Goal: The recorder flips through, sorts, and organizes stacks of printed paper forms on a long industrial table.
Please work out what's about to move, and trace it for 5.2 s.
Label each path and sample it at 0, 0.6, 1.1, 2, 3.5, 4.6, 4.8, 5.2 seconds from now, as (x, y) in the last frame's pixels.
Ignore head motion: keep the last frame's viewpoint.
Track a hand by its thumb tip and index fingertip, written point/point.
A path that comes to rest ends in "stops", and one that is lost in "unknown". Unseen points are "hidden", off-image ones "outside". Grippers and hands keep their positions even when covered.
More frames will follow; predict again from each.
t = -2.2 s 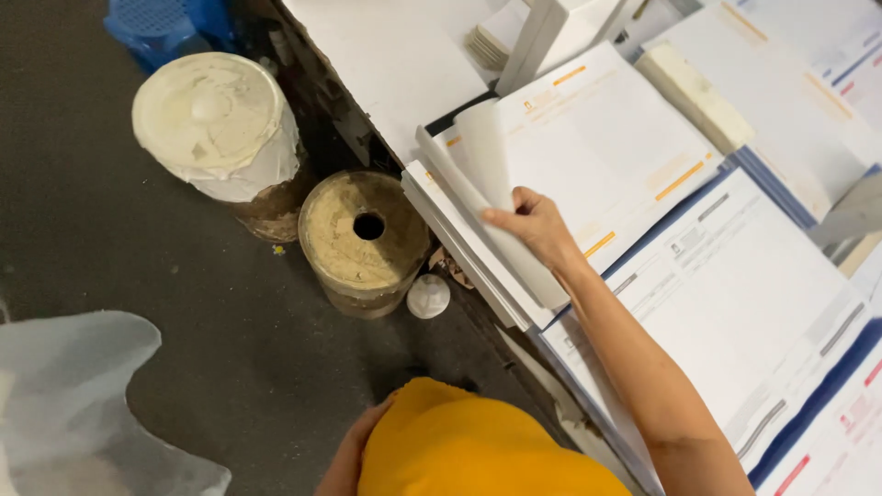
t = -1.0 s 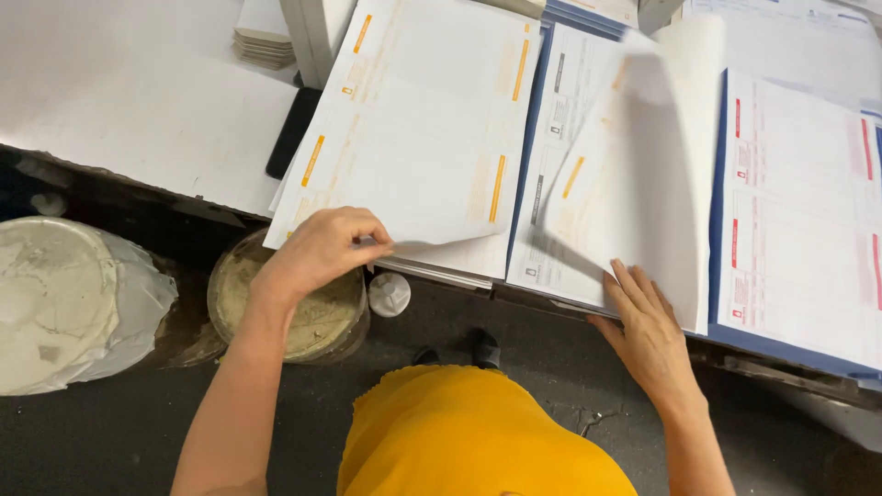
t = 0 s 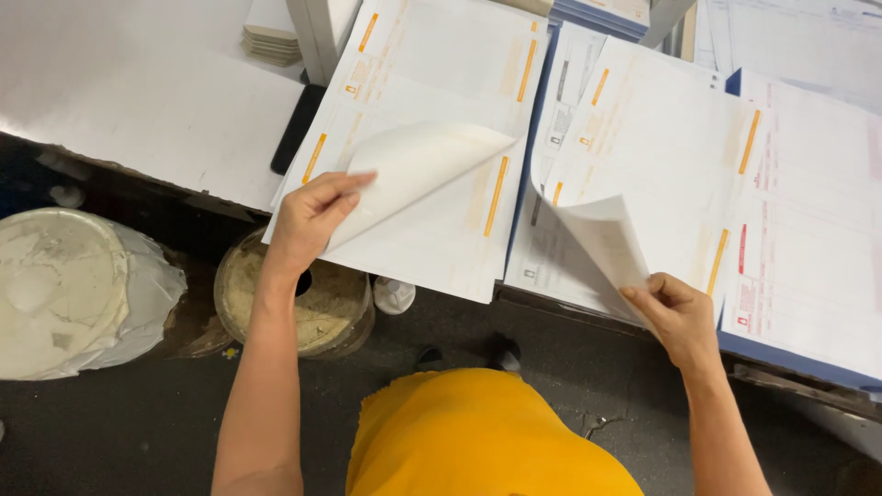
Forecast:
orange-topped set of paper forms: (655, 179) (864, 142) outside outside outside outside outside outside
orange-topped set of paper forms: (420, 124) (547, 160) (619, 179) (643, 172) (792, 267) (863, 269) (812, 273) (771, 258)
left hand: (360, 202)/(358, 157) (559, 279)/(582, 277) (606, 310)/(605, 301) (627, 264)/(617, 252) (788, 386)/(796, 377) (827, 370)/(812, 364) (780, 373)/(763, 365) (728, 343)/(715, 346)
right hand: (631, 290)/(633, 298) outside (768, 367)/(782, 334) (812, 359)/(804, 338) outside outside outside outside

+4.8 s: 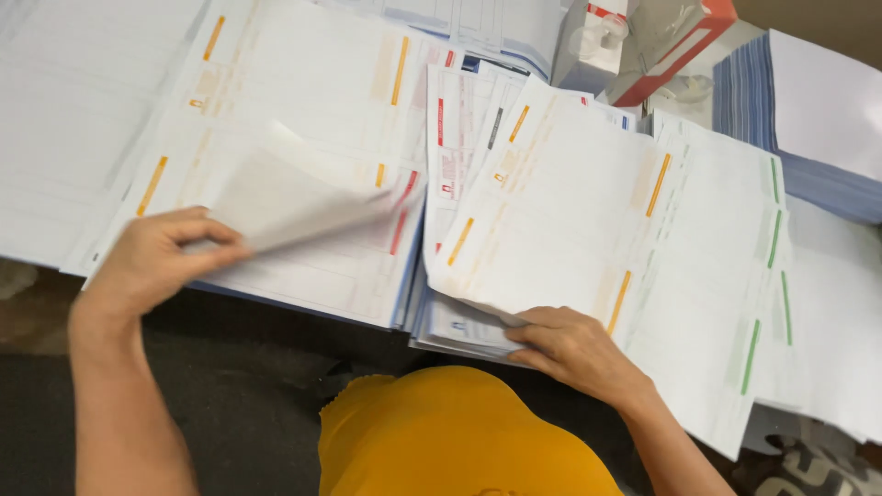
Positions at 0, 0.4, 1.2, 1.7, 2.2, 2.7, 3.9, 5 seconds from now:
orange-topped set of paper forms: (558, 214) (586, 229) (858, 281) (784, 356) (831, 320) (784, 315) (697, 262) hidden
orange-topped set of paper forms: (283, 138) (266, 130) (446, 214) (516, 231) (528, 224) (517, 233) (559, 330) (626, 110)
left hand: (243, 257)/(233, 250) (191, 227)/(180, 231) (459, 359)/(472, 337) (482, 356)/(488, 349) (488, 328)/(471, 323) (478, 297)/(483, 265) (609, 379)/(608, 376) (699, 300)/(656, 213)
right hand: (519, 349)/(519, 331) (538, 323)/(544, 321) (794, 319)/(796, 313) (670, 404)/(671, 386) (748, 352)/(740, 372) (707, 356)/(712, 366) (702, 381)/(668, 357) unknown

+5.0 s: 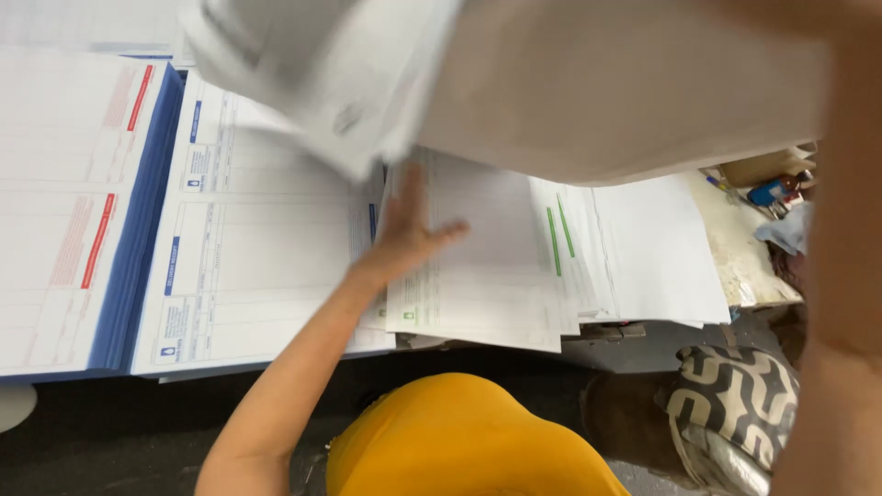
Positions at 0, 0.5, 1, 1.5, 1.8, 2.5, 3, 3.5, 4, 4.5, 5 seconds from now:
orange-topped set of paper forms: hidden (534, 94) (537, 102) (518, 104) (607, 109) (713, 199) (574, 201) hidden hidden hidden hidden
left hand: (469, 228)/(416, 163) (360, 89)/(350, 57) (393, 54)/(383, 30) (389, 101)/outside (468, 176)/(422, 125) (525, 298)/(517, 249) (438, 293)/(444, 275) (141, 430)/(148, 405) outside outside outside

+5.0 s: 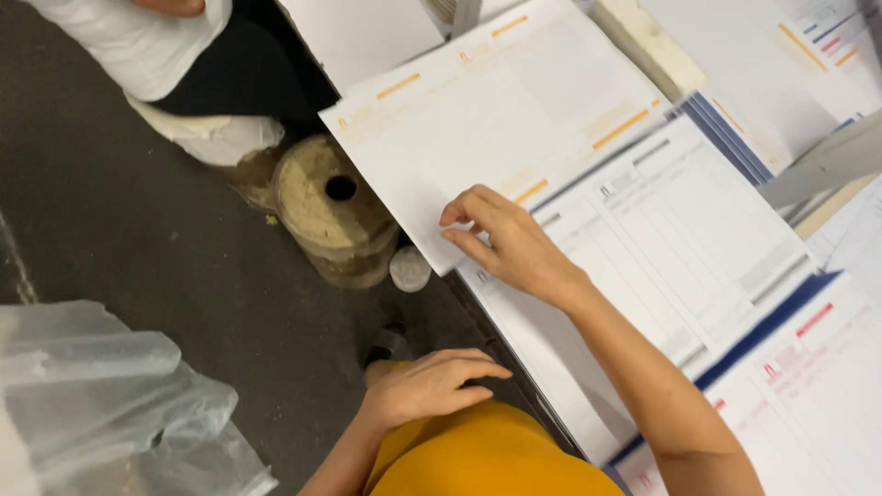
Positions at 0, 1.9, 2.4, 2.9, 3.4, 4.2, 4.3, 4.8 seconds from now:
orange-topped set of paper forms: (496, 124) (653, 177) (694, 249) (683, 334) (698, 376) outside outside outside
orange-topped set of paper forms: hidden (484, 113) (481, 55) (524, 125) (603, 236) (634, 297) (638, 287) (685, 337)
left hand: (485, 394)/(503, 373) (377, 231)/(426, 210) (404, 103)/(410, 101) (445, 128)/(461, 58) (512, 292)/(560, 271) (552, 418)/(566, 415) (540, 422)/(558, 411) (562, 420)/(557, 412)
right hand: (447, 237)/(447, 225) (619, 300)/(641, 292) (538, 368)/(561, 346) (528, 421)/(539, 412) (573, 483)/(581, 481) outside outside outside

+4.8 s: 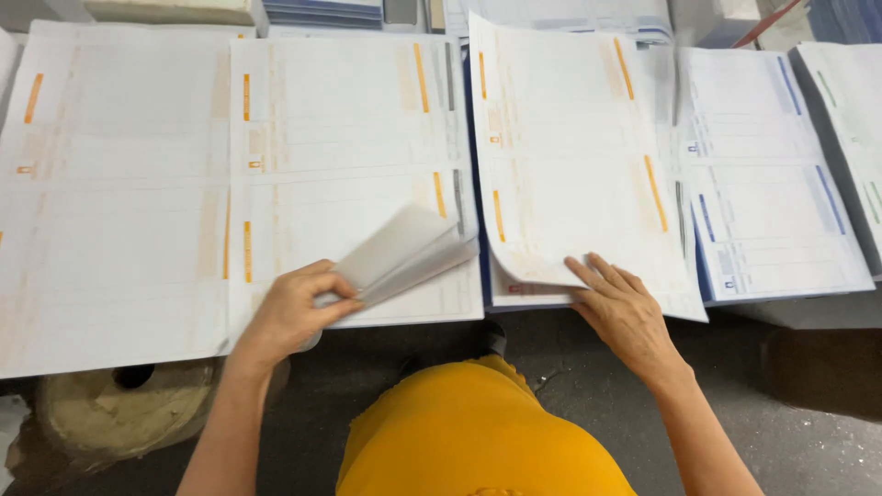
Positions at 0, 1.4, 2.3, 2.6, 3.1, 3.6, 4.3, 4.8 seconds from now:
orange-topped set of paper forms: (579, 158) (790, 134) (788, 163) (807, 176) outside outside outside outside
orange-topped set of paper forms: (351, 172) (544, 180) (703, 144) (753, 155) (804, 180) (858, 184) (822, 123) outside
left hand: (361, 303)/(358, 302) (575, 301)/(573, 292) (713, 243)/(727, 209) (789, 245)/(812, 219) (819, 318)/(814, 309) (875, 300)/(853, 295) (794, 195)/(784, 194) outside
right hand: (570, 308)/(580, 296) (807, 242)/(787, 251) (819, 290)/(831, 281) (844, 222)/(830, 220) outside outside outside outside

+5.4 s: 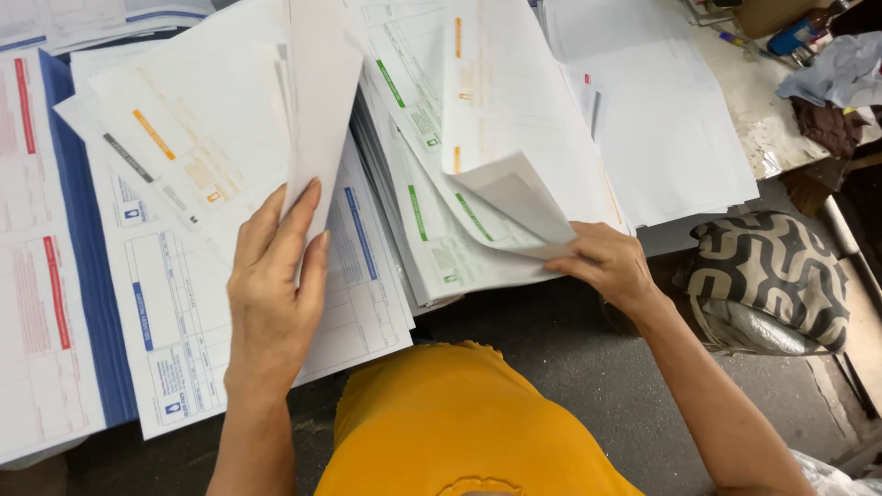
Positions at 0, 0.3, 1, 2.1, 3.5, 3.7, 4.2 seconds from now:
orange-topped set of paper forms: (524, 138) (565, 94) (414, 133) (450, 63) (371, 52) (395, 36) (451, 99)
orange-topped set of paper forms: (227, 124) (311, 164) (322, 251) hidden hidden hidden hidden
left hand: (323, 237)/(315, 188) (418, 270)/(436, 249) (422, 292)/(432, 277) outside (134, 84)/outside (139, 106)/(45, 69) (208, 165)/(119, 103)
right hand: (554, 261)/(557, 262) (635, 150)/(626, 144) (444, 273)/(405, 237) (767, 26)/outside (621, 63)/(665, 22) (637, 71)/(668, 50) (637, 96)/(647, 66)

